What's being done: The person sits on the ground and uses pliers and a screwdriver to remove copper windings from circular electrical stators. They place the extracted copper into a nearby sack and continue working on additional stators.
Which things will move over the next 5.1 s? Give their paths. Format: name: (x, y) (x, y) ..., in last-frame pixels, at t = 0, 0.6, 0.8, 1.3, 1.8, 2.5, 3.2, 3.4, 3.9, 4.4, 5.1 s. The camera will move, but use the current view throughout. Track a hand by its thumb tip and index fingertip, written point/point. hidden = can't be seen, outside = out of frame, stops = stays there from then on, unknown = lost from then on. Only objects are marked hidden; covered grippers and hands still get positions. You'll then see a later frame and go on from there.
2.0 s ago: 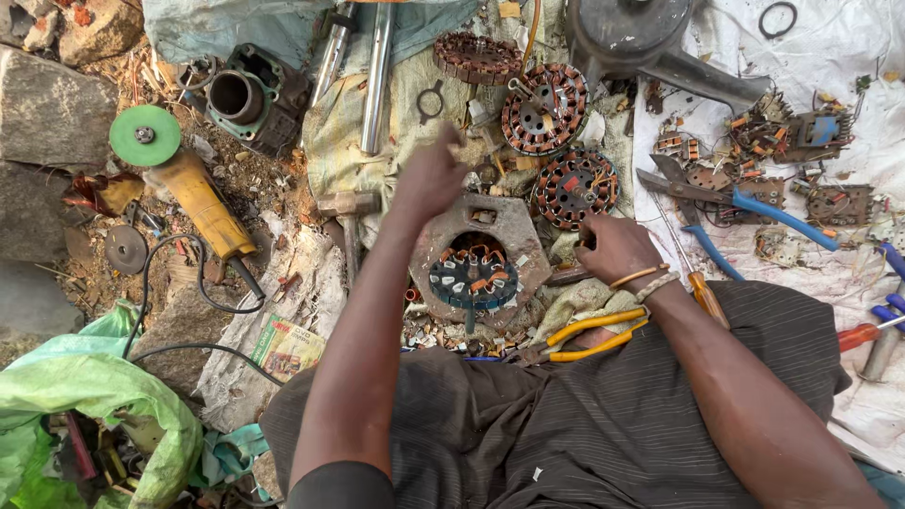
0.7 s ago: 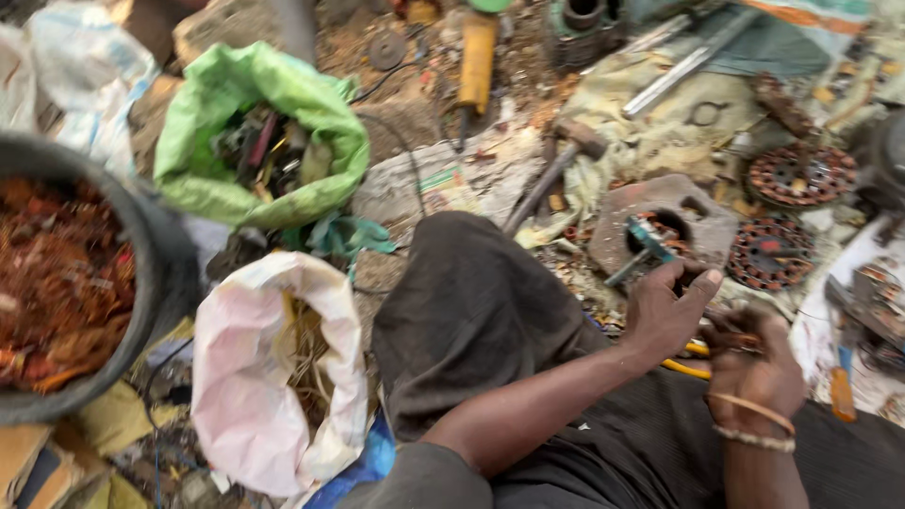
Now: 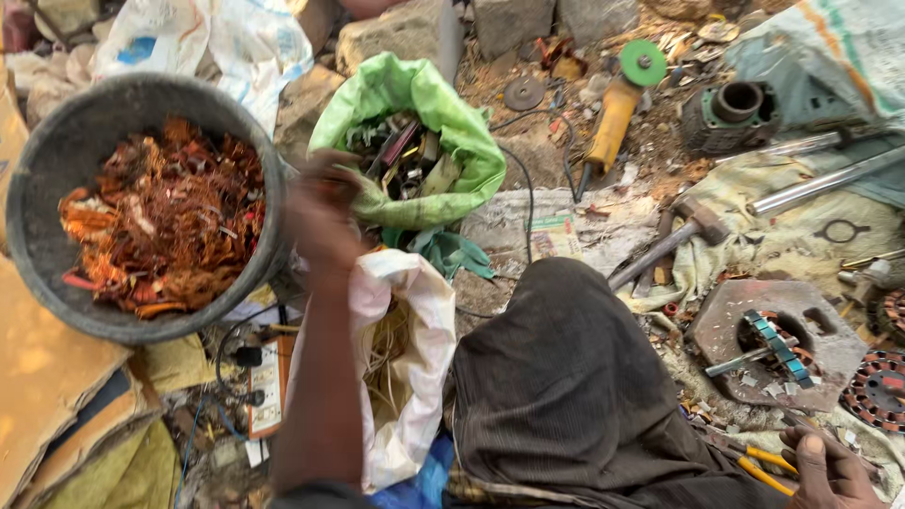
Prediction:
teal stator with copper windings: (776, 348) (776, 348) (776, 348) (776, 348) (776, 348) (758, 355) (762, 368) (769, 367) (772, 362) (769, 362) (757, 360)
yellow-handled pliers: (756, 461) (756, 461) (756, 461) (756, 461) (757, 459) outside (812, 488) (814, 472) (830, 464) (852, 447) (814, 459)
left hand: (322, 160)/(344, 157) (651, 289)/(645, 273) (715, 295)/(711, 281) (720, 357)/(712, 347) (755, 352)/(726, 311) (754, 342)/(730, 304) (761, 330)/(765, 326) (770, 324)/(770, 320) (775, 318)/(774, 321) (769, 320)/(764, 328) (746, 323)/(756, 326)
right hand: (818, 438)/(804, 437) (888, 423)/(895, 429) (890, 411)/(904, 418) outside (733, 479)/(759, 450) outside (813, 487)/(783, 453) (811, 461)/(782, 445) (822, 449)/(799, 443) (820, 417)/(811, 427) (792, 431)/(774, 447)

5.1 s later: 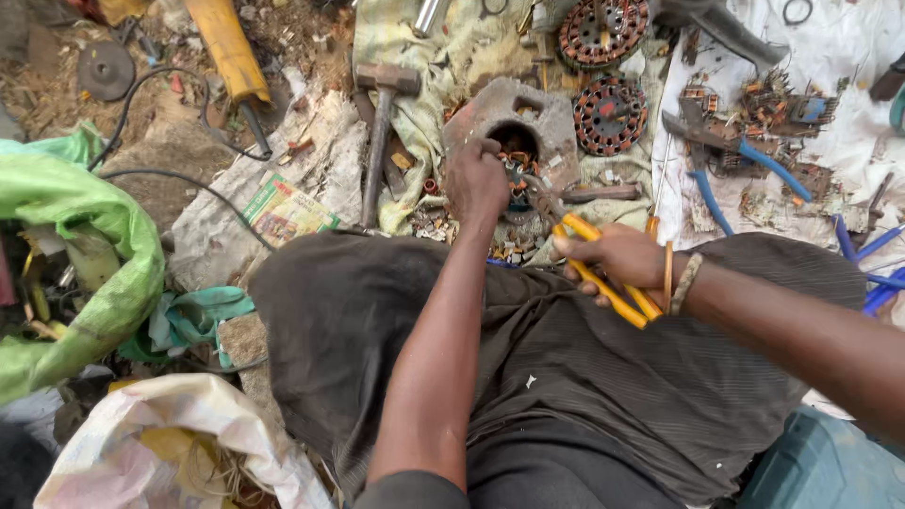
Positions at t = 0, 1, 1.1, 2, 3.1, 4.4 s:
teal stator with copper windings: (515, 181) (505, 178) (505, 178) (508, 179) (522, 132) (522, 137)
yellow-handled pliers: (584, 247) (550, 309) (560, 300) (543, 262) (593, 247) (613, 170)
left hand: (483, 160)/(494, 153) (469, 162)/(479, 190) (448, 129)/(451, 144) (470, 166)/(484, 140) (511, 134)/(497, 160) (497, 95)/(487, 107)
right hand: (557, 240)/(559, 257) (557, 309)/(525, 288) (559, 288)/(529, 275) (530, 254)/(516, 262) (585, 232)/(565, 235) (591, 188)/(597, 174)

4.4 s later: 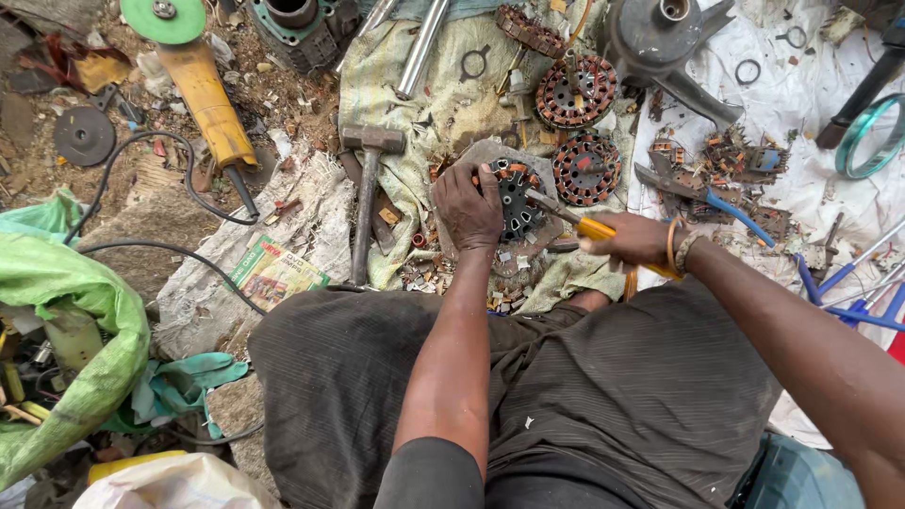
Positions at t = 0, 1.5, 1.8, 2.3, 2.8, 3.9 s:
yellow-handled pliers: (597, 229) (548, 253) (563, 247) (562, 235) (515, 346) (498, 347)
left hand: (485, 163)/(475, 172) (491, 165)/(475, 169) (490, 156)/(477, 163) (482, 150)/(471, 157) (466, 227)/(480, 249) outside
right hand: (578, 246)/(581, 229) (537, 235)/(532, 242) (556, 225)/(541, 235) (567, 223)/(539, 231) (503, 328)/(491, 336) (486, 340)/(466, 329)

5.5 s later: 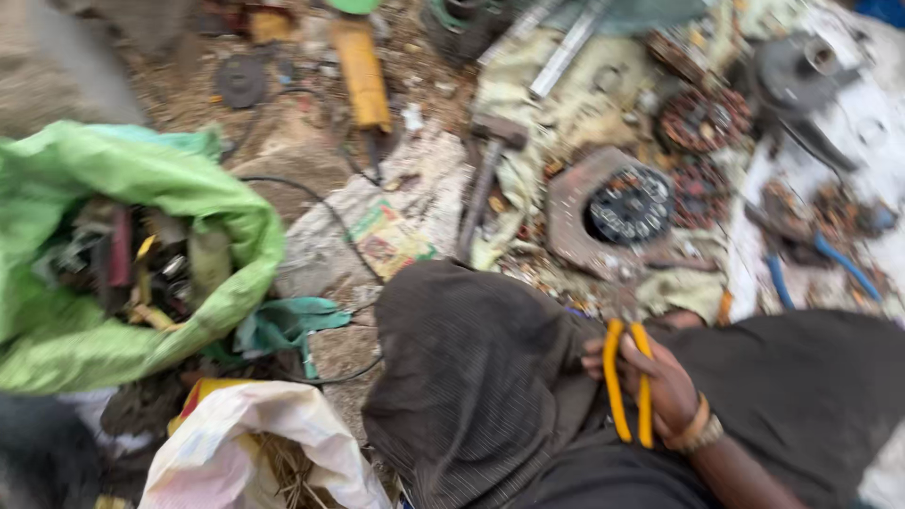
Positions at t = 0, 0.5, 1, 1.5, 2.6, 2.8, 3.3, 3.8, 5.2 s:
yellow-handled pliers: (626, 356) (654, 380) (717, 421) (662, 326) (659, 304) (674, 306) (628, 345) (647, 316) (630, 369)
left hand: (130, 333)/(69, 324) (541, 228)/(533, 163) (628, 259)/(620, 191) (618, 266)/(621, 200) (612, 259)/(620, 201) (615, 253)/(623, 196) (601, 211)/(601, 225) (601, 218)/(591, 187) (224, 283)/(231, 264)
right hand: (631, 340)/(607, 326) (663, 365)/(636, 344) (730, 413)/(692, 377) (656, 310)/(643, 305) (645, 292)/(639, 279) (672, 289)/(644, 274) (631, 328)/(609, 319) (643, 298)/(629, 293) (628, 346)/(598, 326)

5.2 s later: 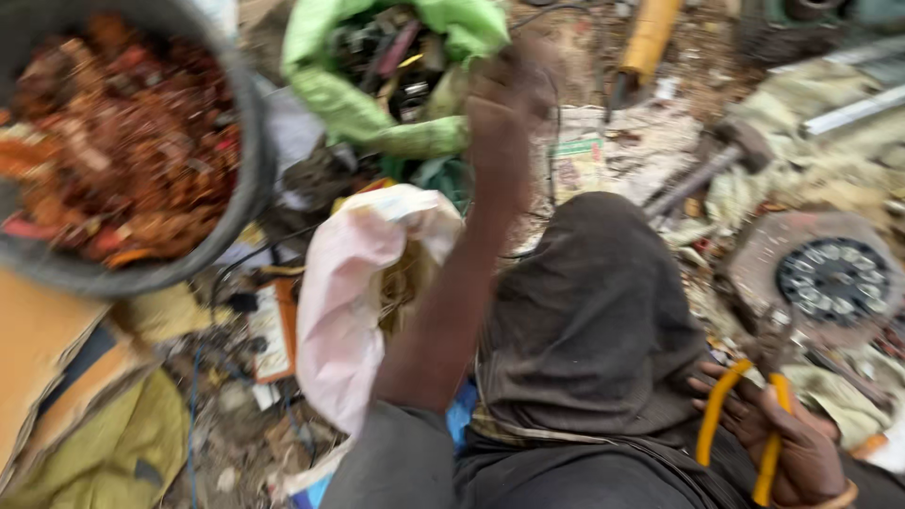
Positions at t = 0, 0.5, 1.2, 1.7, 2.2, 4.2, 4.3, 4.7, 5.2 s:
teal stator with copper windings: (833, 280) (833, 280) (828, 266) (867, 294) (506, 65) (396, 132) stops
yellow-handled pliers: (749, 403) (772, 400) (761, 372) stops
left hand: (517, 71)/(519, 68) (490, 172)/(470, 140) (739, 216)/(732, 199) (620, 46)/(601, 36) (301, 69)/(294, 70) (754, 325)/(751, 283) (737, 330)/(741, 298) (698, 351)/(684, 316) (681, 348)/(675, 318)
right hand: (765, 380)/(733, 353) (802, 381)/(768, 365) (758, 273)/(872, 244) (866, 265)/outside (586, 177)/(609, 130) unknown

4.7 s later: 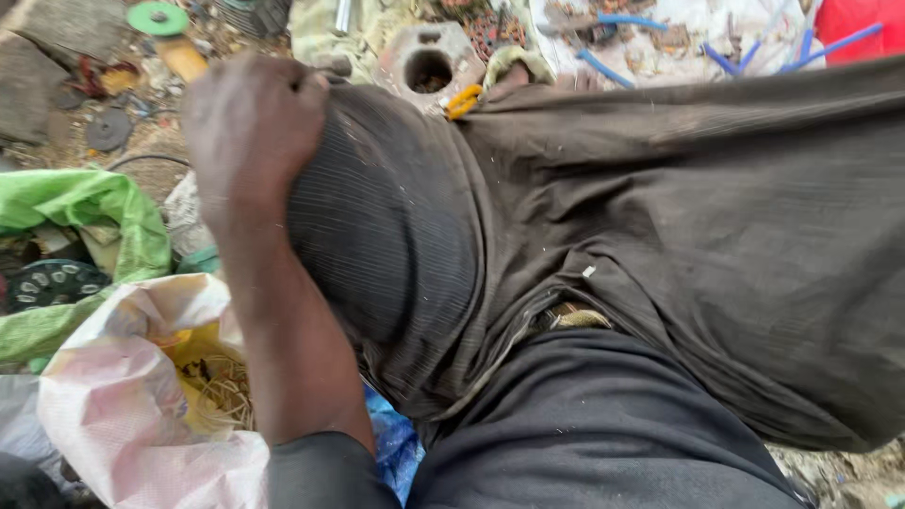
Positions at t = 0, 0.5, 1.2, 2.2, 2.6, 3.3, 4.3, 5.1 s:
left hand: (316, 74)/(299, 79) (307, 84)/(295, 85) (478, 141)/(439, 120) (482, 174)/(458, 187) (478, 187)/(470, 190) (444, 123)/(439, 128) (487, 192)/(493, 196) (538, 216)/(542, 216)
right hand: (724, 177)/(730, 129) (735, 135)/(740, 84) (610, 151)/(625, 132) (591, 149)/(628, 146) (707, 55)/(732, 23) outside (711, 35)/(753, 0) (520, 167)/(530, 176)

